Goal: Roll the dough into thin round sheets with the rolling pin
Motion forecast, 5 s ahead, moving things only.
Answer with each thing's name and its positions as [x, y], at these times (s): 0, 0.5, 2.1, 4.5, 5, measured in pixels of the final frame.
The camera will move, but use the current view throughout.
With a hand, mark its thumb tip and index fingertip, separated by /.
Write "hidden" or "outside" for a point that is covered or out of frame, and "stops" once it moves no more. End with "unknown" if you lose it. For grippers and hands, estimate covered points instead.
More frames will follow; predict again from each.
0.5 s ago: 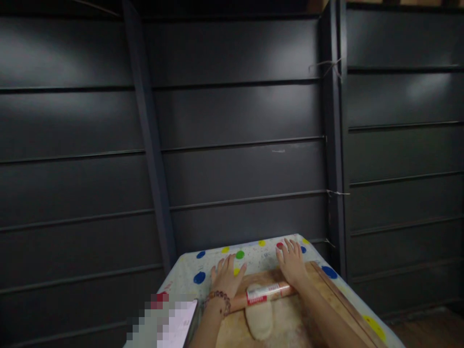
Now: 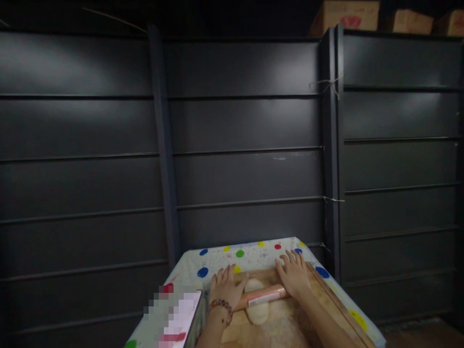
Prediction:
wooden rolling pin with red and white label: [260, 297] [265, 307] [260, 292] [263, 307] [262, 312]
right hand: [279, 262]/[280, 258] [287, 283]/[282, 278] [275, 265]/[276, 263] [288, 296]/[282, 291] [291, 303]/[283, 298]

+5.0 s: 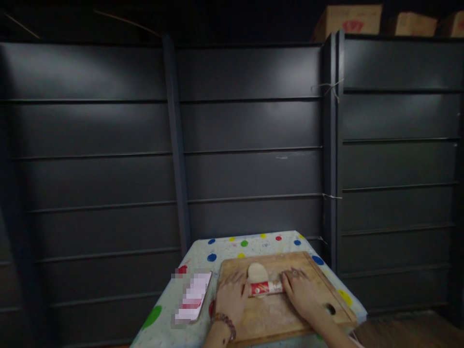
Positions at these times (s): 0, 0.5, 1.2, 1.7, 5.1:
wooden rolling pin with red and white label: [263, 288] [264, 293] [264, 289] [262, 278] [275, 247]
flat piece of dough: [258, 276] [258, 276] [258, 276] [258, 276] [252, 261]
right hand: [288, 281]/[282, 279] [294, 292]/[281, 282] [287, 284]/[280, 276] [280, 264]/[274, 259] [284, 256]/[286, 256]

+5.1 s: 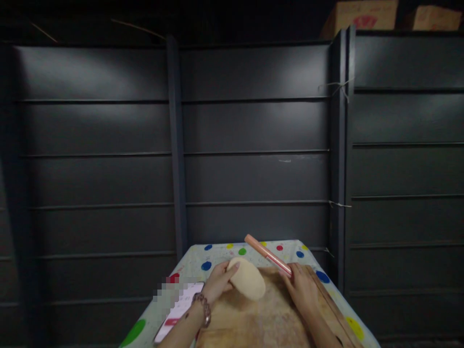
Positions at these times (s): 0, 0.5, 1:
wooden rolling pin with red and white label: [274, 260] [271, 260] [258, 274]
flat piece of dough: [246, 277] [247, 289] [247, 300]
right hand: [284, 272]/[287, 271] [282, 274]/[285, 273] [272, 286]/[274, 280]

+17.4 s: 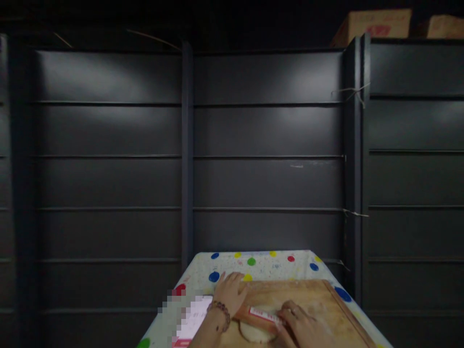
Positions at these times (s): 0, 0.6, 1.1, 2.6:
wooden rolling pin with red and white label: [264, 319] [264, 316] [267, 329] [270, 316]
left hand: [245, 284]/[246, 278] [258, 283]/[257, 273] [250, 297]/[253, 289] [254, 298]/[248, 289]
right hand: [281, 326]/[278, 319] [276, 320]/[265, 301] [270, 325]/[262, 309] [267, 302]/[258, 297]

